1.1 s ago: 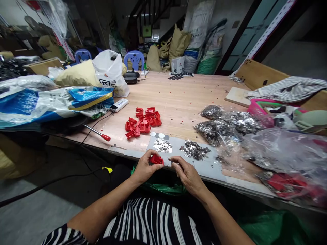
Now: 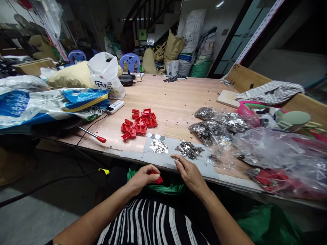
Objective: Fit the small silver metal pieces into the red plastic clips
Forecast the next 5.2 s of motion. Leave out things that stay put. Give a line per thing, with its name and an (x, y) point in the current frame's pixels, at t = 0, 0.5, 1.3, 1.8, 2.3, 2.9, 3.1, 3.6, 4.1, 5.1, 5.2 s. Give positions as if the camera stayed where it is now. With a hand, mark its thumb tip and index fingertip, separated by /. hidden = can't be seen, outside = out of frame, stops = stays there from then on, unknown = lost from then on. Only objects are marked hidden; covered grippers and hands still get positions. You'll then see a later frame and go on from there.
red plastic clip: (126, 136) (126, 136) (125, 136) (143, 147) (153, 156) (159, 161) (159, 161) (161, 163) (161, 167) (162, 174) (162, 174)
small yellow-handled screwdriver: hidden (185, 156) (189, 157) (189, 158) (191, 160) (186, 163) (188, 163) (177, 164) (178, 163) (174, 170) (174, 167)
left hand: (161, 175)/(159, 173) (160, 173)/(161, 170) (127, 138)/(126, 132) (146, 151)/(143, 142) (156, 160)/(153, 150) (160, 166)/(157, 154) (160, 165)/(157, 157) (166, 170)/(163, 162) (160, 160)/(164, 159) (163, 163)/(164, 168) (163, 163)/(164, 167)
right hand: (176, 160)/(171, 157) (186, 157)/(183, 154) (184, 156)/(184, 156) (186, 157)/(186, 157) (187, 159)/(187, 159) (184, 162)/(182, 161) (182, 160)/(181, 160) (172, 163)/(169, 163) (171, 162)/(168, 161) (168, 169)/(166, 173) (170, 167)/(167, 169)

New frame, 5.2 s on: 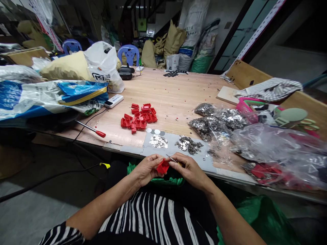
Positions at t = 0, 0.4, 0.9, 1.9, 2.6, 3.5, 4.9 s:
red plastic clip: (163, 167) (163, 168) (165, 165) (158, 159) (152, 154) (156, 156) (155, 154)
small yellow-handled screwdriver: (175, 161) (175, 161) (179, 160) (175, 154) (165, 145) hidden (164, 159)
left hand: (164, 157)/(164, 161) (164, 158)/(164, 162) (164, 155)/(168, 157) (159, 163)/(159, 153) (154, 156)/(151, 150) (158, 155)/(159, 146) (158, 158)/(160, 150)
right hand: (171, 161)/(168, 163) (168, 162)/(171, 164) (170, 161)/(175, 162) (166, 156)/(164, 153) (164, 145)/(163, 146) (163, 161)/(159, 164) (168, 160)/(163, 159)

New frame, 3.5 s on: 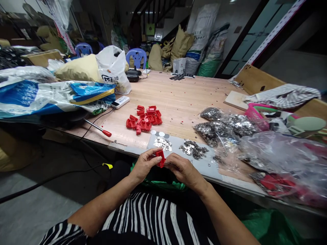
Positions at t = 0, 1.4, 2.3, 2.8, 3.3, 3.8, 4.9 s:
red plastic clip: (160, 159) (159, 156) (158, 157) (163, 159) (164, 163) (160, 175) hidden
small yellow-handled screwdriver: hidden (167, 162) (172, 160) (171, 161) (174, 158) (177, 156) (173, 149)
left hand: (162, 157)/(163, 149) (162, 161)/(164, 152) (161, 161)/(162, 154) (161, 154)/(159, 157) (162, 157)/(162, 158) (163, 179)/(166, 177) (141, 135)/(139, 132)
right hand: (167, 164)/(162, 166) (171, 163)/(166, 162) (173, 163)/(169, 159) (170, 163)/(164, 152) (171, 162)/(165, 159) (177, 158)/(174, 155) (172, 151)/(170, 150)

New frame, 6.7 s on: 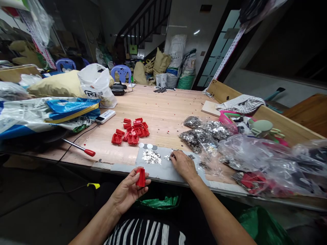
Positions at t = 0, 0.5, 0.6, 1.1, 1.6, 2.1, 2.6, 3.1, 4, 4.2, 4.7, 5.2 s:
red plastic clip: (141, 178) (142, 178) (143, 179) (143, 177) (140, 171) (145, 171) (147, 173) (149, 175) (154, 185) (154, 186) (149, 177) (143, 171)
small yellow-handled screwdriver: (173, 157) hidden hidden hidden (172, 152) (158, 170) (160, 168) (163, 167) (166, 176) (167, 178) (167, 167) (162, 162)
left hand: (140, 174)/(140, 169) (142, 175)/(142, 170) (142, 175)/(142, 170) (142, 176)/(142, 169) (146, 178)/(137, 166) (149, 178)/(147, 165) (149, 177)/(150, 167) (152, 178)/(152, 168) (157, 190)/(158, 181) (157, 191)/(156, 181) (152, 181)/(149, 173) (146, 176)/(145, 168)
right hand: (173, 157)/(172, 158) (173, 153)/(172, 156) (174, 152)/(172, 153) (169, 154)/(168, 154) (169, 152)/(169, 152) (155, 169)/(153, 170) (156, 171)/(153, 173) (159, 167)/(157, 169) (160, 181)/(160, 177) (161, 183)/(160, 178) (159, 171)/(160, 170) (160, 163)/(160, 164)

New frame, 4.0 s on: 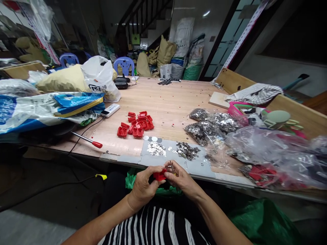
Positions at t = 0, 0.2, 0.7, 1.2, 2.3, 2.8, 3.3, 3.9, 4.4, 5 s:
red plastic clip: (160, 175) (160, 177) (155, 168) (150, 163) (152, 165) (155, 163) (155, 164) (157, 168) (156, 164) (153, 162)
small yellow-handled screwdriver: (171, 167) (172, 169) (173, 159) (167, 155) (170, 155) (171, 157) (172, 161) (170, 161) (173, 160) (160, 166)
left hand: (162, 180)/(163, 172) (162, 181)/(162, 172) (157, 172)/(154, 165) (151, 167)/(151, 160) (156, 169)/(154, 160) (159, 166)/(155, 157) (160, 167)/(157, 159) (160, 170)/(161, 163) (160, 169)/(158, 160) (155, 166)/(159, 156)
right hand: (165, 172)/(165, 168) (166, 174)/(165, 169) (164, 162)/(165, 162) (166, 156)/(165, 156) (167, 155)/(168, 156) (165, 158)/(164, 161) (163, 160)/(165, 164) (162, 162)/(164, 165) (166, 161)/(165, 161) (163, 167)/(159, 166)

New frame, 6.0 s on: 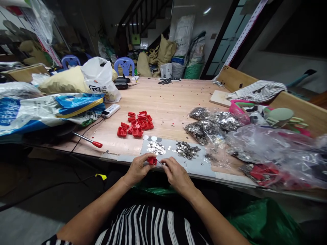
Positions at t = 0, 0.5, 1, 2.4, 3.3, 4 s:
red plastic clip: (152, 161) (151, 161) (156, 166) (150, 161) (151, 160) (158, 167)
left hand: (154, 165)/(157, 156) (155, 164)/(155, 156) (152, 162)/(154, 162) (152, 166)/(156, 156) (151, 158)/(149, 159) (155, 163)/(153, 166)
right hand: (164, 165)/(160, 163) (167, 169)/(161, 159) (162, 172)/(157, 160) (159, 166)/(155, 165) (164, 167)/(159, 158) (165, 163)/(159, 165)

